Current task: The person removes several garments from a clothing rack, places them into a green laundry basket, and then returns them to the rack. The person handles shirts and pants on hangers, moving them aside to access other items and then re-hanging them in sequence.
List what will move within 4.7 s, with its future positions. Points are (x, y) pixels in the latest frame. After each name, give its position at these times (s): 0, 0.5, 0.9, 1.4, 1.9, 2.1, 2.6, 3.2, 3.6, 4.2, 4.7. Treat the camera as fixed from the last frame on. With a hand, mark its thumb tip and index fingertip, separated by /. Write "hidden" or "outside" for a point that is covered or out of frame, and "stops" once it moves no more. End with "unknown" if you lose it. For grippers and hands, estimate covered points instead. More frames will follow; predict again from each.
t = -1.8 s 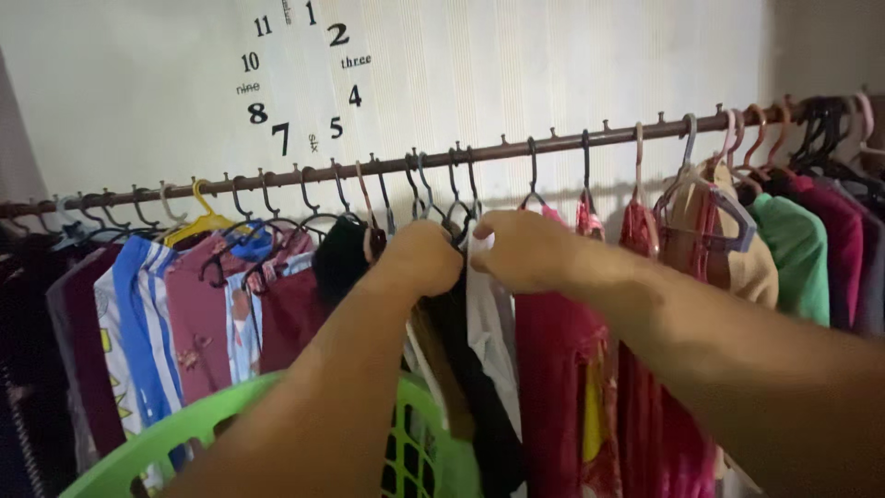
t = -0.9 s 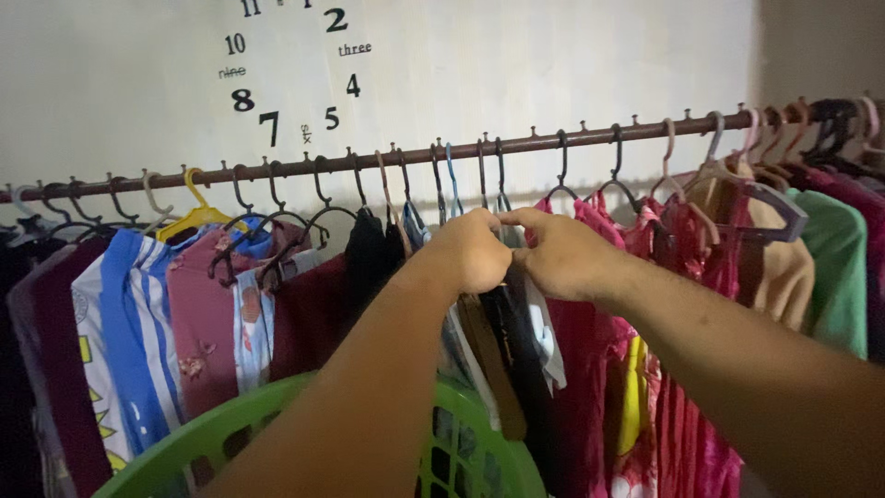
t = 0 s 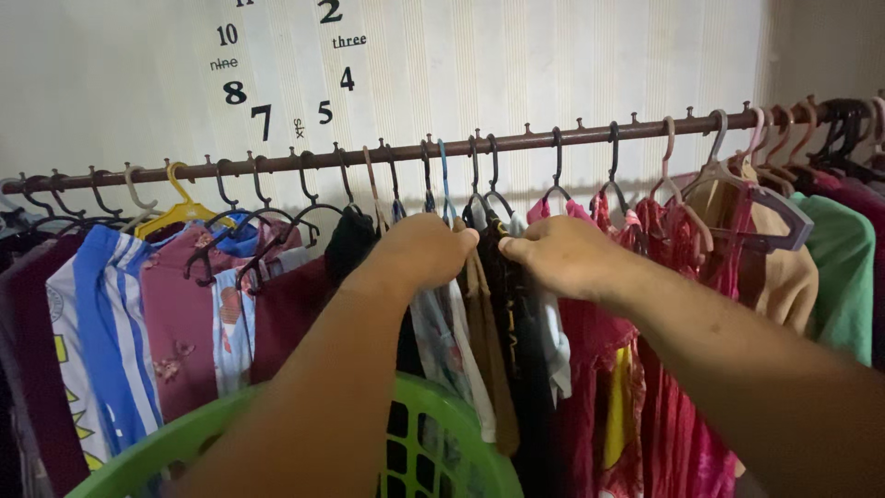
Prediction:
red floral and yellow dress on black hanger: (622, 385) (622, 385) (622, 385) (622, 385) (622, 385) (622, 385) (622, 385) (622, 385) (625, 358) (643, 325) (665, 335)
dark red sequined dress on pink hanger: (675, 380) (675, 380) (675, 380) (675, 380) (675, 380) (675, 350) (697, 348) (701, 346) (719, 340) stops
black garment on black hanger: (523, 353) (526, 357) (529, 360) (529, 364) (530, 360) (530, 356) (528, 360) (523, 367) stops
left hand: (469, 232)/(444, 248) (465, 239)/(439, 248) (475, 240)/(445, 251) (494, 231)/(457, 233) (545, 230)/(522, 227) (545, 234)/(506, 240) (560, 239)/(541, 224) (555, 240)/(523, 225) (542, 252)/(517, 233) (536, 265)/(526, 233) (546, 268)/(524, 239)
right hand: (504, 242)/(525, 247) (507, 247)/(527, 245) (503, 249)/(522, 248) (560, 213)/(567, 209) (686, 218)/(700, 197) (707, 222)/(706, 209) (750, 228)/(743, 212) (637, 207)/(664, 210) (612, 223)/(655, 232) (665, 178)/(697, 189) (692, 195)/(723, 200)

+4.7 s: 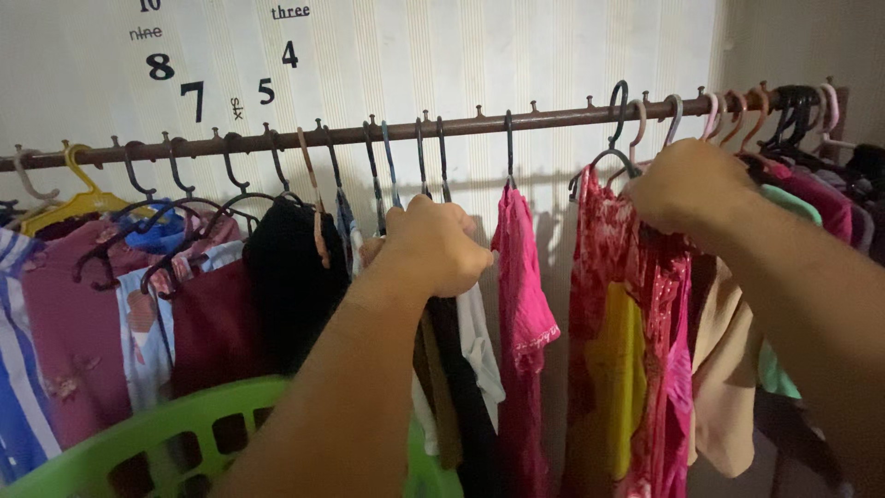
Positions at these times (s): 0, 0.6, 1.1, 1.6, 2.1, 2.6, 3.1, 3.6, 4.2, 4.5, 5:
dark red sequined dress on pink hanger: (661, 346) (661, 346) (653, 341) (648, 341) (650, 343) (659, 337) (669, 322) (676, 334) (680, 339) (672, 341) (670, 341)
left hand: (485, 265)/(466, 234) (485, 255)/(468, 238) (486, 260)/(472, 250) (484, 252)/(467, 234) (536, 210)/(502, 217) (518, 218)/(467, 218) (506, 222)/(454, 193) (502, 222)/(451, 205) (500, 223)/(448, 198) stops
right hand: (634, 190)/(664, 195) (640, 175)/(677, 189) (691, 202)/(721, 198) (696, 186)/(725, 181) (644, 208)/(678, 224) (674, 199)/(674, 190) (676, 180)/(694, 175) (705, 206)/(715, 194) (696, 207)/(724, 189) (682, 215)/(710, 209) (695, 204)/(721, 195)

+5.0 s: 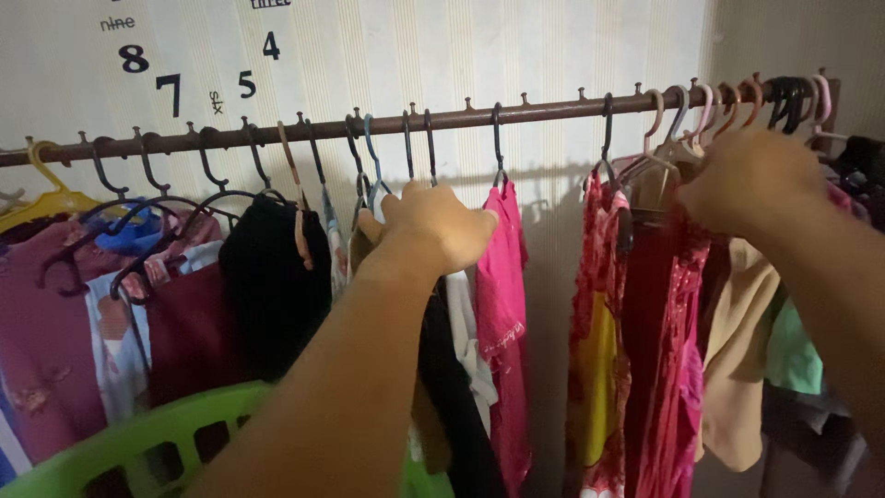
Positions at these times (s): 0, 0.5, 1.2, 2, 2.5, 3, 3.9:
red floral and yellow dress on black hanger: (599, 332) (602, 331) (620, 334) (636, 346) stops
white shirt on black hanger: (469, 332) (469, 332) (464, 334) (466, 330) (448, 324) (449, 321) (460, 322)
black garment on black hanger: (445, 373) (445, 373) (444, 376) (433, 376) (420, 375) (416, 374) (427, 372)
left hand: (485, 219)/(435, 195) (480, 219)/(436, 209) (479, 219)/(434, 205) (443, 226)/(408, 236) (428, 232)/(403, 225) (427, 234)/(403, 221) (431, 220)/(408, 209)
right hand: (686, 193)/(712, 184) (619, 205)/(642, 227) (640, 200)/(672, 188) (507, 205)/(531, 200) (487, 227)/(509, 201) (493, 234)/(509, 206) (495, 232)/(509, 201)

